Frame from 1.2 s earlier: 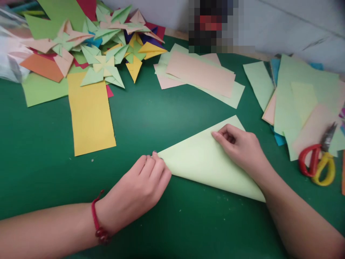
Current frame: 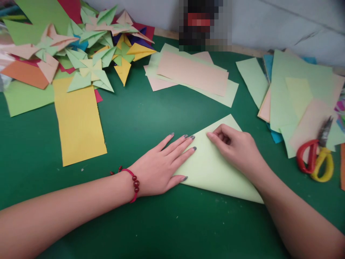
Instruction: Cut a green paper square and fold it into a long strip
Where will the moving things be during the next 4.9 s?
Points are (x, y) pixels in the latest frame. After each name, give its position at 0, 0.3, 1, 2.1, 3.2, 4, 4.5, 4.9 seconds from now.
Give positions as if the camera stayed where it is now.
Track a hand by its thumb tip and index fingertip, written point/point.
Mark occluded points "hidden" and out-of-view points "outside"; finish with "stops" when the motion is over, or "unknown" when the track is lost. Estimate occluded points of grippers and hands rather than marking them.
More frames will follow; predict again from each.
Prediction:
folded light green paper sheet: (213, 160) (213, 160) (213, 161) (226, 169) (224, 166) (223, 168) stops
right hand: (209, 135)/(215, 142) (209, 136)/(216, 142) (209, 135)/(217, 139) (202, 166)/(224, 143) (199, 145)/(206, 123) unknown

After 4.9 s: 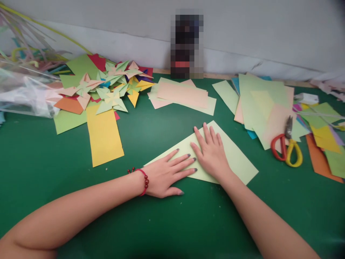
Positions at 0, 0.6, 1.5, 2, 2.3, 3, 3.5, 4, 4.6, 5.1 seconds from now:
folded light green paper sheet: (209, 157) (209, 157) (210, 156) (210, 156) (213, 157) (214, 150) (202, 154) (206, 153) (210, 153) (216, 152)
left hand: (185, 195)/(197, 170) (187, 199)/(197, 177) (184, 173)/(193, 159) (184, 173)/(196, 162) (181, 175)/(186, 167) (175, 168)/(181, 165) (169, 177)/(175, 173) (164, 175)/(167, 172) (137, 163)/(151, 157) (159, 166)/(158, 148)

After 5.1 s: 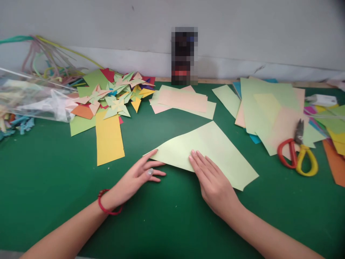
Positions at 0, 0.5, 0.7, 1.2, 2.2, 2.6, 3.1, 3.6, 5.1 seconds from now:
folded light green paper sheet: (209, 155) (210, 154) (212, 153) (194, 171) (187, 193) (182, 196) (185, 179) (175, 181) (176, 182)
left hand: (153, 166)/(155, 150) (155, 173)/(148, 146) (165, 195)/(172, 173) unknown
right hand: (208, 176)/(190, 158) (198, 173)/(188, 161) (199, 173)/(190, 160) (186, 191)/(176, 183) (200, 157)/(196, 151) (189, 161)/(189, 158) (192, 146)/(188, 144) (189, 156)/(189, 146) (192, 156)/(191, 158)

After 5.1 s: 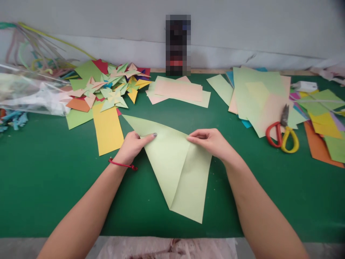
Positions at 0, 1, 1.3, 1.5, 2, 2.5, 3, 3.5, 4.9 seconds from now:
folded light green paper sheet: (175, 163) (188, 182) (189, 182) (188, 182) (187, 179) (189, 171) (190, 173) (187, 166) (189, 170)
left hand: (157, 135)/(155, 133) (189, 170)/(191, 147) (180, 160)/(175, 139) (156, 138)/(148, 124) (149, 135)/(134, 121) (151, 138)/(156, 125) (156, 144)/(167, 140) (157, 144)/(168, 144) (168, 180)/(174, 162)
right hand: (189, 138)/(188, 142) (189, 148)/(190, 151) (189, 149)/(191, 151) (189, 150)/(191, 152) (189, 149)/(191, 151) (193, 145)/(194, 146) (192, 145)/(193, 147) (194, 141)/(194, 143) (193, 142)/(194, 144)

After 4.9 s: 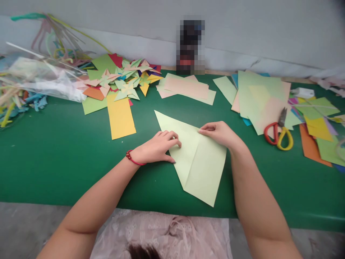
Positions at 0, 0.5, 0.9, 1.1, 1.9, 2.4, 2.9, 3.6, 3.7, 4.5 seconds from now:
folded light green paper sheet: (194, 155) (193, 155) (193, 155) (193, 155) (193, 155) (193, 155) (193, 155) (193, 155) (193, 154) (193, 146)
left hand: (175, 162)/(180, 147) (177, 161)/(180, 164) (179, 173)/(182, 163) (181, 177)/(182, 165) (184, 189)/(184, 175) (187, 181)/(183, 173) (182, 191)/(185, 175) (182, 183)/(183, 176) (185, 176)/(182, 176) (160, 118)/(164, 123)
right hand: (199, 131)/(199, 134) (199, 131)/(199, 134) (199, 131)/(199, 134) (199, 131)/(199, 134) (199, 131)/(199, 133) (199, 131)/(199, 133) (199, 131)/(199, 134) (199, 130)/(199, 133) (199, 130)/(199, 133) (204, 125)/(203, 128)

